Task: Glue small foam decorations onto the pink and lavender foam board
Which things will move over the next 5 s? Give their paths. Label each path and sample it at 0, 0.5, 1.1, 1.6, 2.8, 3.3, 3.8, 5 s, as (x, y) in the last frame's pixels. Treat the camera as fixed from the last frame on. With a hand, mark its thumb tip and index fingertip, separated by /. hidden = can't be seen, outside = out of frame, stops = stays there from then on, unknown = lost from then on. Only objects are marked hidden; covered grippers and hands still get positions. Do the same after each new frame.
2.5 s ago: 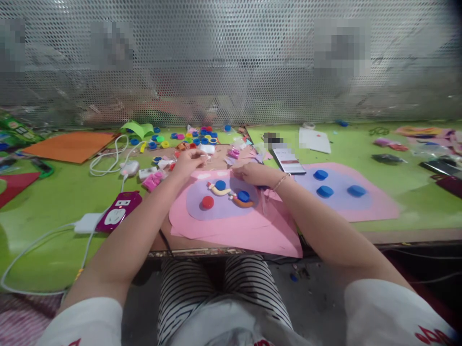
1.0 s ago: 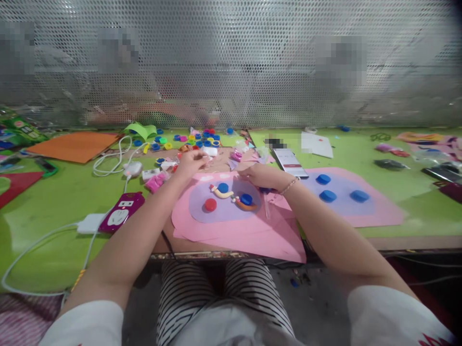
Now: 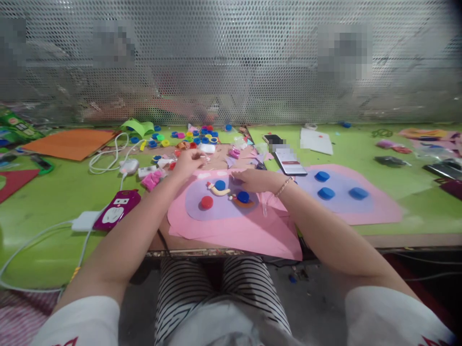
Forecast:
small white clay piece: hidden (204, 165) (202, 169) (202, 164) (204, 162) (201, 168) (196, 171) (186, 153)
left hand: (208, 160)/(207, 158) (208, 164)/(205, 163) (207, 165)/(203, 163) (209, 161)/(205, 160) (210, 159)/(202, 159) (212, 153)/(202, 158) (202, 162)/(204, 156) (185, 142)/(188, 147)
right hand: (244, 185)/(234, 185) (245, 181)/(237, 184) (242, 181)/(234, 182) (239, 178)/(235, 182) (238, 174)/(233, 173) (240, 177)/(232, 176) (238, 176)/(232, 177) (237, 175)/(231, 172)

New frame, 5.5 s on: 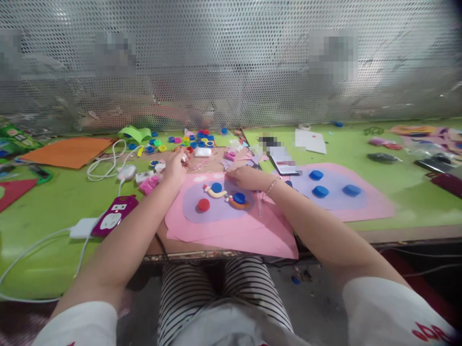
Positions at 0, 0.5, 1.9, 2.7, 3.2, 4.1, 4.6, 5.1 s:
white clay in plastic wrapper: (160, 166) (160, 166) hidden hidden (215, 167) (216, 169) (214, 168) (213, 172)
small white clay piece: (183, 158) (192, 163) hidden hidden hidden hidden hidden hidden
left hand: (186, 147)/(185, 152) (203, 162)/(199, 155) (170, 171)/(170, 168) (199, 162)/(199, 161) (212, 170)/(213, 161) (216, 169)/(215, 165) (214, 166)/(213, 164) (212, 165)/(210, 165)

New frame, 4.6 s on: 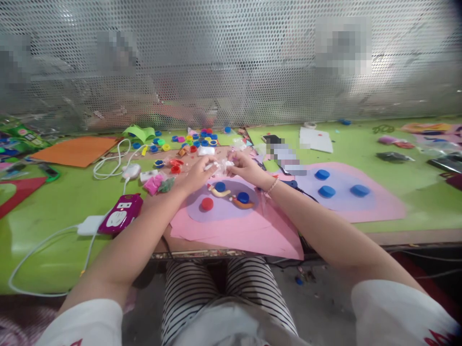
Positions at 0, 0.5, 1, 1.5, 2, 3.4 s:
left hand: (218, 165)/(217, 163) (216, 164)/(214, 164) (222, 170)/(221, 169) (222, 172)/(223, 167) (223, 175)/(225, 169) (225, 177)/(223, 180)
right hand: (225, 169)/(229, 162) (223, 171)/(216, 165) (224, 173)/(215, 167) (226, 173)/(215, 169) (225, 176)/(214, 174) (223, 184)/(220, 186)

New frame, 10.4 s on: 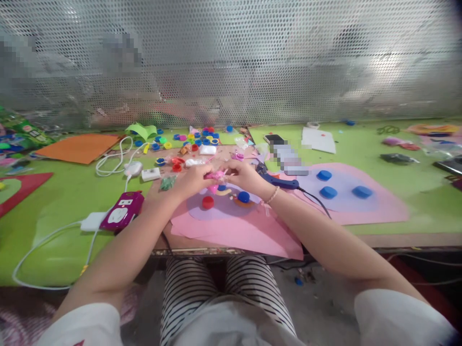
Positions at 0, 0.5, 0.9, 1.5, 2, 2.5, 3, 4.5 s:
pink clay in plastic wrapper: (214, 180) (211, 176) (202, 170) (182, 169) stops
small pink clay piece: hidden hidden (234, 157) (223, 170) (215, 170) (216, 173) (220, 171) (221, 175)
left hand: (220, 179)/(205, 180) (214, 172)/(202, 175) (208, 167)/(198, 170) (219, 169)/(221, 162) (219, 175)/(219, 175) (222, 179)/(220, 181) (219, 171)/(215, 183) (224, 179)/(228, 182)
right hand: (220, 179)/(218, 174) (224, 164)/(228, 168) (233, 155)/(237, 154) (223, 171)/(220, 167) (221, 176)/(213, 166) (221, 171)/(223, 174) (223, 166)/(227, 174) (221, 177)/(219, 165)

